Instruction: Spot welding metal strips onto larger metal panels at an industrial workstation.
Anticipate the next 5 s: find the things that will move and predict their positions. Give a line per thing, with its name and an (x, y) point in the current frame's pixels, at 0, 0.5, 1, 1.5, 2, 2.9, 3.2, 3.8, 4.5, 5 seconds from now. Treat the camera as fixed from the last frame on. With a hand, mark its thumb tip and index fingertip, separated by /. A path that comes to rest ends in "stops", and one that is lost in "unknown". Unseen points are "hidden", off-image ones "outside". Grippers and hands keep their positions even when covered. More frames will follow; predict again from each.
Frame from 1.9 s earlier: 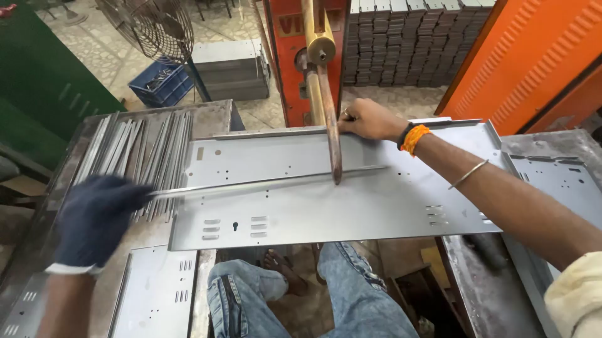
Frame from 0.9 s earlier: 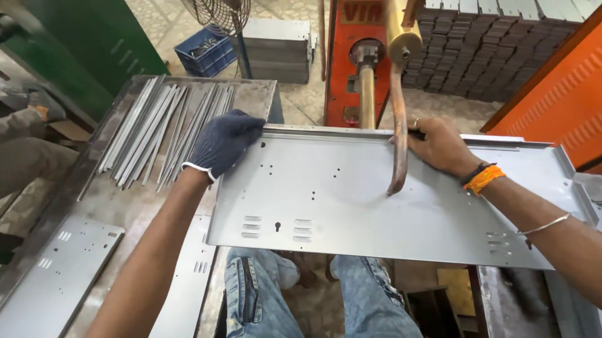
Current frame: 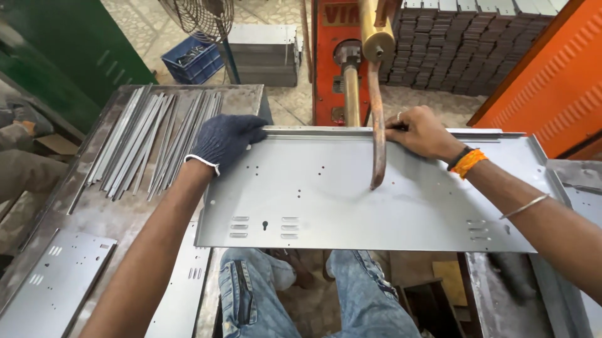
grey vented metal panel: (376, 191) (366, 190) (368, 211) (372, 248) (394, 248) (461, 266) (516, 265) (495, 267) (321, 246) (314, 247)
thin metal strip: (376, 135) (377, 130) (378, 145) (379, 174) (398, 178) (460, 191) (507, 192) (492, 197) (325, 180) (308, 180)
long flat metal bar: (376, 130) (378, 125) (379, 141) (380, 170) (399, 174) (461, 187) (508, 188) (493, 192) (327, 175) (309, 175)
left hand: (263, 133)/(263, 124) (256, 136)/(253, 137) (246, 153)/(248, 146) (243, 187)/(241, 182) (268, 184)/(265, 180) (327, 178)/(320, 176) (361, 161)/(359, 160) (359, 167)/(351, 169) (273, 181)/(270, 155) (352, 179)/(344, 180)
right hand: (387, 134)/(385, 127) (465, 127)/(469, 123) (479, 145)/(497, 152) (489, 173)/(509, 181) (469, 185)/(485, 172) (478, 188)/(496, 189) (528, 193)/(547, 193) (523, 201)/(547, 204) (401, 184)/(406, 179) (390, 184)/(401, 182)

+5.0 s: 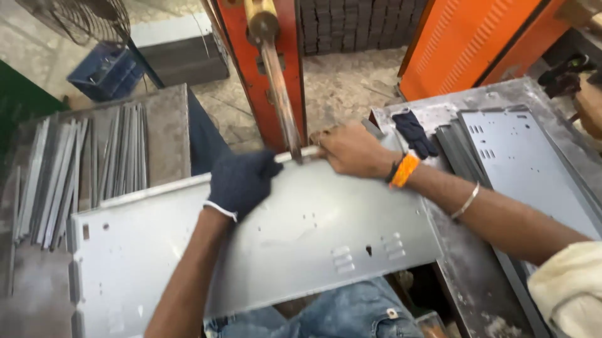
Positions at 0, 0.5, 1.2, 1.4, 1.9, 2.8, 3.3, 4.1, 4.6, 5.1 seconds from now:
grey vented metal panel: (259, 239) (211, 256) (202, 264) (223, 287) (315, 337) outside (127, 316) (147, 287) hidden hidden
thin metal strip: (235, 176) (192, 188) (185, 204) (192, 231) hidden hidden hidden hidden hidden hidden
long flat metal bar: (235, 171) (191, 182) (185, 199) (193, 225) (294, 271) (351, 241) (417, 212) (413, 173) (338, 140) (314, 151)
hand file with black handle: hidden hidden (417, 182) (417, 182) (417, 182) (417, 182) (417, 182) (415, 184) (347, 196) (313, 207)
left hand: (277, 163)/(271, 166) (233, 177)/(226, 179) (218, 196)/(210, 197) (237, 215)/(225, 220) (338, 267)/(326, 259) outside outside/(155, 328) (283, 214)/(282, 202) (267, 137)/(277, 129) (265, 104)/(281, 105)
right hand: (317, 158)/(328, 152) (324, 149)/(326, 143) (333, 150)/(329, 149) (343, 166)/(344, 162) (370, 267)/(363, 237) (409, 266)/(414, 259) (423, 235)/(419, 248) (424, 206)/(430, 209) (367, 234)/(362, 234) (319, 221)/(314, 222)

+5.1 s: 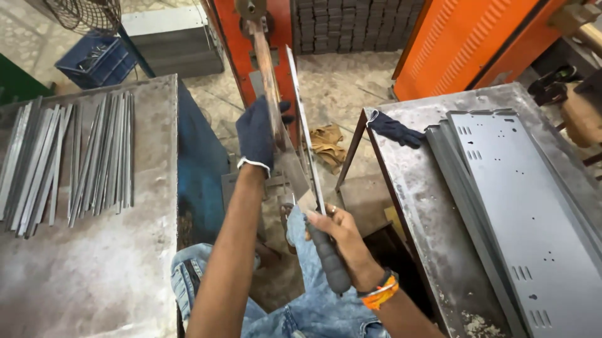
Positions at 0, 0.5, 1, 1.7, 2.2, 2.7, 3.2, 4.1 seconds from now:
long flat metal bar: (309, 146) (333, 136) (334, 143) (401, 158) (434, 182) (483, 197) (476, 156) (251, 212)
hand file with black handle: (306, 202) (301, 211) (307, 219) (422, 165) (421, 179) stops
grey vented metal panel: (531, 216) (531, 216) (531, 216) (531, 216) (531, 216) (563, 241) (553, 185) (259, 143)
left hand: (260, 98)/(277, 99) (271, 113)/(282, 116) (275, 123)/(288, 122) (319, 202)/(328, 200) (353, 209)/(362, 210) (396, 232)/(405, 235) (460, 199)/(507, 219) (250, 168)/(293, 142)
right hand: (312, 215)/(306, 217) (306, 234)/(309, 247) (309, 243)/(310, 255) (414, 197)/(429, 199) (439, 200)/(449, 189) (498, 217)/(500, 217) outside (294, 189)/(300, 170)

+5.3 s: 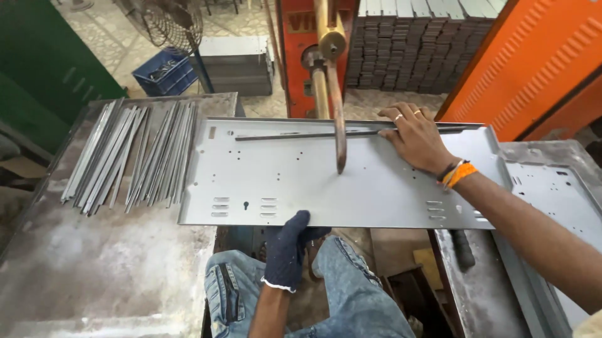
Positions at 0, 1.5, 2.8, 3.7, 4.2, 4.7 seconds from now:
grey vented metal panel: (343, 176) (349, 177) (356, 187) (353, 183) stops
thin metal strip: hidden (186, 191) (184, 221) stops
left hand: (302, 216)/(305, 204) (182, 248)/(175, 252) unknown
right hand: (381, 132)/(385, 113) (391, 137)/(399, 137) (375, 125)/(377, 123) (373, 135)/(377, 129) (378, 134)/(378, 128) (384, 131)/(385, 126)

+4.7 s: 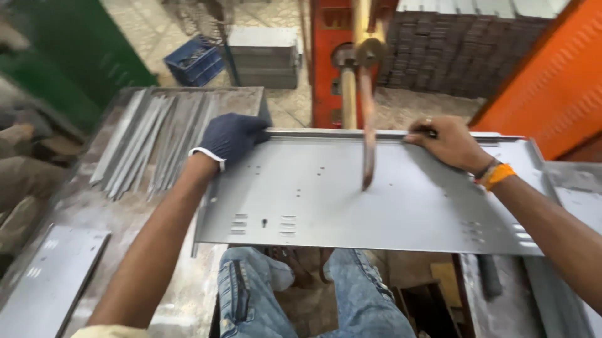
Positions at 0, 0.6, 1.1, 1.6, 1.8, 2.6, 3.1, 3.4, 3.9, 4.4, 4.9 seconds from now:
long flat metal bar: (376, 132) (384, 134) (376, 167) (372, 180) (377, 176) (437, 191) (489, 178) (492, 175) (373, 164) (300, 181) (306, 184)
grey vented metal panel: (372, 192) (370, 198) (367, 240) (370, 254) (374, 251) (439, 267) (488, 252) (492, 250) (369, 239) (304, 254) (307, 253)
thin metal strip: (376, 138) (383, 139) (375, 172) (371, 184) (377, 180) (436, 196) (488, 183) (491, 181) (372, 169) (299, 186) (304, 188)
left hand: (265, 135)/(264, 127) (257, 140)/(253, 139) (244, 174)/(237, 174) (243, 185)/(239, 181) (252, 180)/(249, 175) (312, 191)/(303, 189) (348, 153)/(348, 158) (343, 159)/(349, 162) (260, 168)/(248, 175) (342, 189)/(337, 178) (349, 189)/(342, 185)
right hand: (411, 139)/(412, 133) (481, 141)/(486, 140) (486, 175)/(497, 177) (487, 181)/(495, 180) (470, 182)/(483, 177) (456, 192)/(468, 191) (491, 180)/(506, 177) (506, 175)/(515, 181) (452, 174)/(461, 168) (395, 184)/(409, 186) (399, 186)/(412, 187)

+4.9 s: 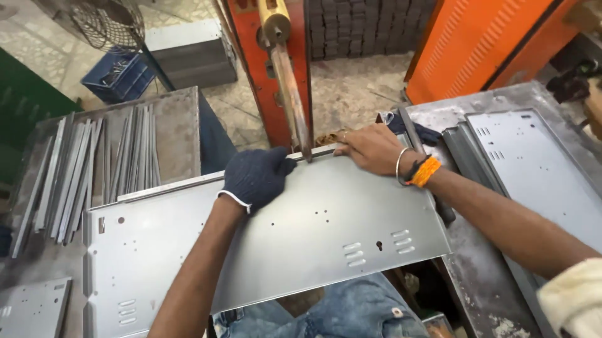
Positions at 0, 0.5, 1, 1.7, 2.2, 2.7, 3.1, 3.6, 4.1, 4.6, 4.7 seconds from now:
long flat metal bar: (249, 169) (194, 182) (202, 187) (284, 260) (277, 269) (375, 197) (288, 248) (303, 252) (276, 244) (180, 234) (124, 216)
grey vented metal panel: (268, 235) (204, 252) (217, 254) (287, 332) (287, 333) outside outside outside outside outside outside
thin metal strip: (249, 174) (194, 187) (202, 192) hidden hidden hidden hidden hidden hidden hidden hidden
left hand: (291, 163)/(285, 160) (236, 174)/(224, 178) (244, 180)/(233, 186) (316, 265)/(299, 256) (311, 277)/(298, 260) (174, 308)/(179, 303) outside outside (107, 326)/(99, 324) (180, 224)/(189, 218) (136, 214)/(143, 216)
right hand: (338, 147)/(352, 146) (327, 143)/(329, 140) (338, 141)/(342, 143) (330, 264)/(317, 240) (343, 243)/(337, 236) (427, 215)/(440, 213) (316, 251)/(323, 242) (322, 254)/(332, 247) (304, 249)/(309, 248) (198, 247)/(198, 253) (194, 249)/(192, 245)

